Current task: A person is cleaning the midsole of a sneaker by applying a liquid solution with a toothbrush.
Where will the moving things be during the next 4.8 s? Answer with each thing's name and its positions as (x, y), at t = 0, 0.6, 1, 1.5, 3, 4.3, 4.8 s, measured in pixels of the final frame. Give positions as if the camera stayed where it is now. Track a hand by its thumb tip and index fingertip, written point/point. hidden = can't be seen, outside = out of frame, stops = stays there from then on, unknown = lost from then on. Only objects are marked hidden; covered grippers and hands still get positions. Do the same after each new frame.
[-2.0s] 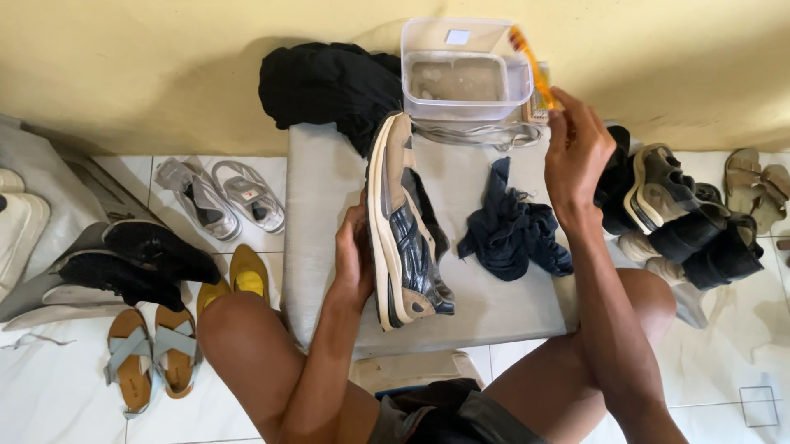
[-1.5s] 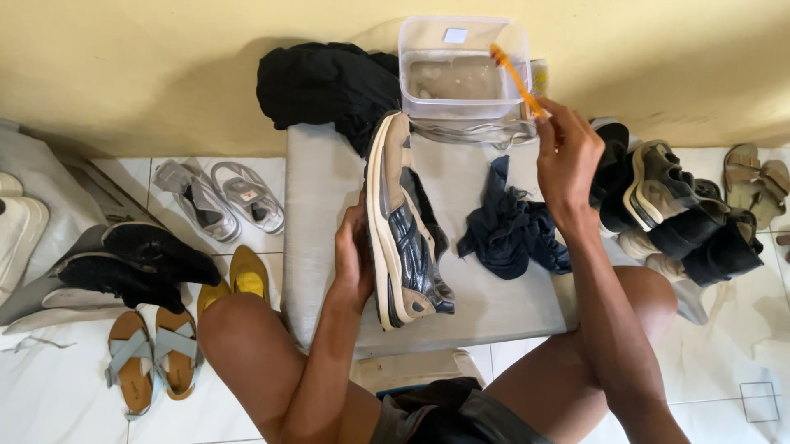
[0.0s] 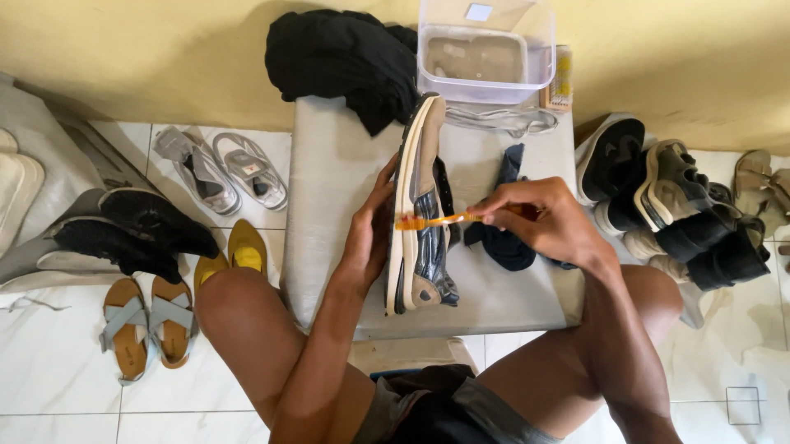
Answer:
orange toothbrush: (451, 220) (450, 231) (459, 197) (453, 226) (445, 238) (444, 221) (462, 176)
right hand: (480, 215)/(472, 217) (473, 223)/(467, 227) (485, 201)/(478, 202) (474, 221)/(467, 224) (475, 230)/(466, 235) (476, 220)/(468, 221) (492, 190)/(483, 187)

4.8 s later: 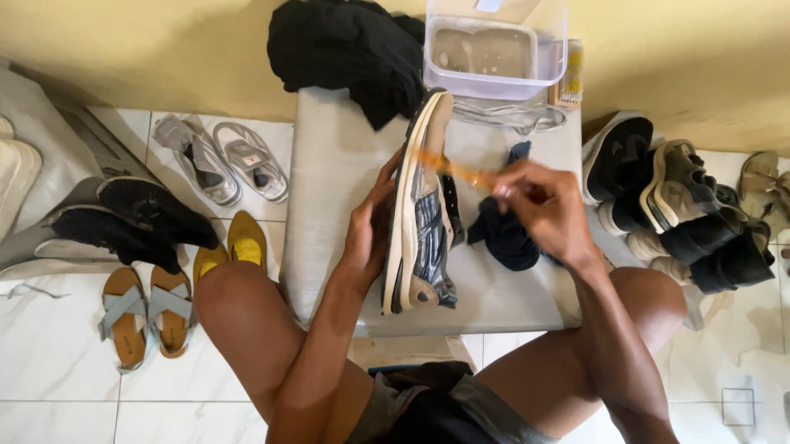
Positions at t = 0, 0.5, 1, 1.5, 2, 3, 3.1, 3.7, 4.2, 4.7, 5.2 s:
orange toothbrush: (467, 174) (461, 199) (467, 183) (458, 211) (467, 163) (471, 161) (465, 207) (479, 155) (471, 199) (479, 165) (456, 222)
left hand: (397, 184)/(407, 149) (391, 186)/(405, 151) (389, 188)/(405, 154) (395, 186)/(408, 151) (396, 187)/(411, 152) (401, 188)/(412, 149) (400, 188)/(412, 149) (402, 192)/(413, 151) (391, 192)/(406, 155) (387, 192)/(400, 158) (376, 196)/(399, 189)
right hand: (497, 189)/(488, 186) (494, 201)/(485, 199) (499, 195)/(493, 190) (486, 212)/(479, 208) (503, 183)/(495, 175) (502, 184)/(495, 172) (492, 215)/(484, 215) (511, 177)/(501, 166) (501, 198)/(492, 193) (511, 178)/(501, 170) (482, 212)/(473, 215)

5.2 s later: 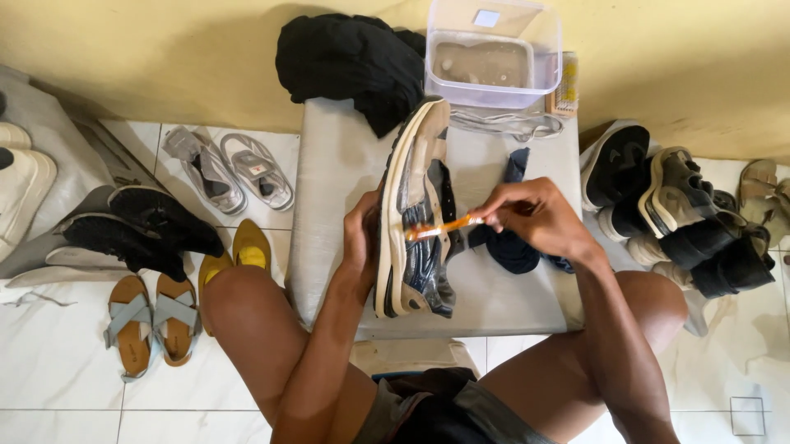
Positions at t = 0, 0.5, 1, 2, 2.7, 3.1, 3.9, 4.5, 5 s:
orange toothbrush: (457, 224) (465, 180) (455, 231) (466, 197) (455, 216) (464, 192) (458, 208) (453, 217) (450, 201)
left hand: (379, 201)/(402, 194) (385, 196)/(397, 200) (391, 195)/(406, 159) (401, 194)/(410, 154) (403, 198)/(411, 155) (407, 200)/(417, 157) (404, 197)/(413, 155) (397, 190)/(404, 150) (396, 188)/(400, 148)
right hand: (482, 215)/(472, 217) (497, 185)/(486, 179) (477, 223)/(470, 222) (496, 211)/(489, 203) (490, 220)/(480, 205) (501, 207)/(489, 191) (490, 222)/(482, 210) (482, 222)/(473, 217) (485, 208)/(474, 198)

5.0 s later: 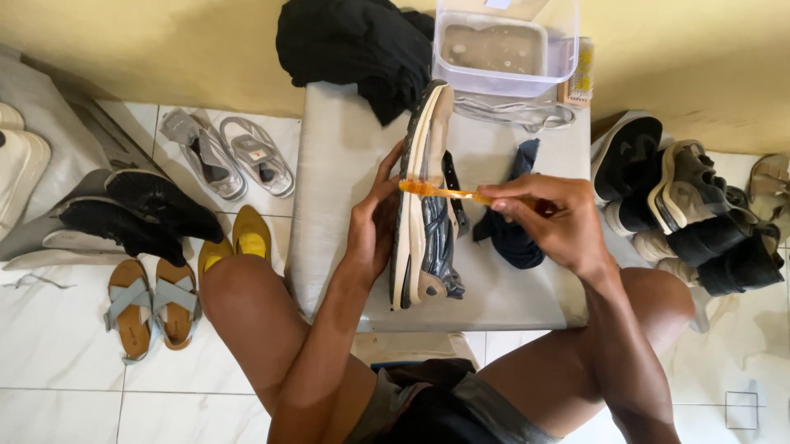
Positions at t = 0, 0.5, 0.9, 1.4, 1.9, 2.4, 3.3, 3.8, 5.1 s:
orange toothbrush: (458, 195) (447, 232) (451, 213) (450, 235) (447, 255) (447, 218) (445, 219) (436, 241) (437, 227)
left hand: (401, 181)/(406, 138) (394, 179)/(401, 139) (394, 178)/(401, 141) (389, 175)/(396, 139) (385, 173)/(393, 141) stops
right hand: (494, 204)/(483, 193) (481, 231)/(469, 226) (487, 220)/(475, 211) (487, 237)/(474, 234) (478, 250)/(465, 248) (482, 225)/(468, 219) (478, 223)/(466, 218) (473, 236)/(452, 235) (470, 229)/(457, 225)

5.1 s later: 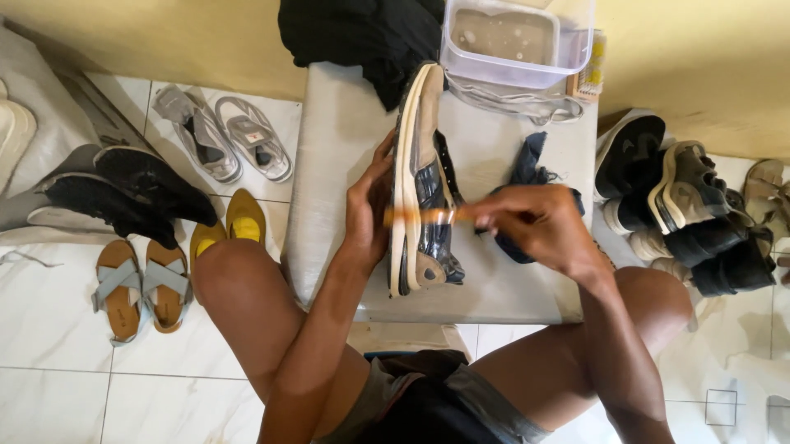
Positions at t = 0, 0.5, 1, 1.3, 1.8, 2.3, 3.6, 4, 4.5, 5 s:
beige and navy sneaker: (422, 183) (422, 181) (413, 177) (410, 175) (411, 176) (416, 188) (425, 199) (428, 200) (425, 194) (418, 193)
orange toothbrush: (443, 216) (449, 226) (449, 236) (443, 237) (442, 238) (455, 188) (475, 167) (467, 225) (467, 188) (455, 250)
left hand: (387, 158)/(397, 126) (387, 156)/(395, 124) (379, 156)/(383, 124) (369, 156)/(378, 127) (372, 154)/(383, 127) (381, 169)/(397, 141) (399, 174)/(417, 180) (403, 172)/(418, 181) (395, 169)/(407, 177) (384, 166)/(398, 172)
right hand: (477, 219)/(464, 215) (489, 227)/(469, 223) (490, 233)/(474, 231) (486, 231)/(464, 229) (485, 234)/(467, 239) (492, 198)/(481, 189) (509, 181)/(498, 168) (494, 228)/(481, 224) (500, 199)/(489, 189) (481, 244)/(469, 239)

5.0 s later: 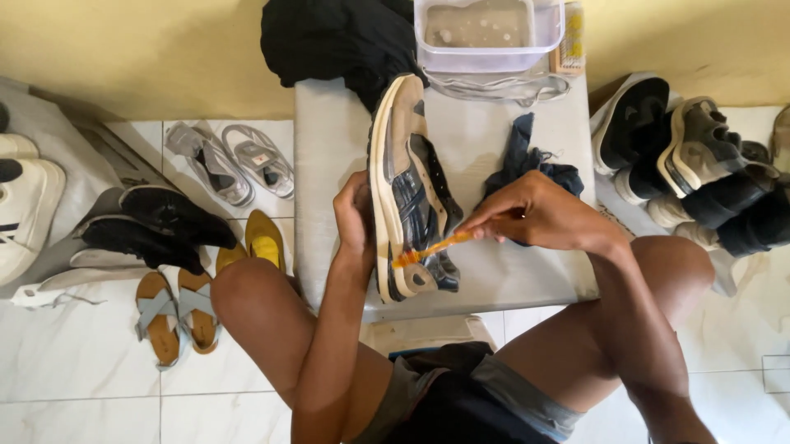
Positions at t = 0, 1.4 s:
orange toothbrush: (446, 243) (443, 184)
right hand: (470, 234)/(458, 230) (479, 184)/(463, 177)

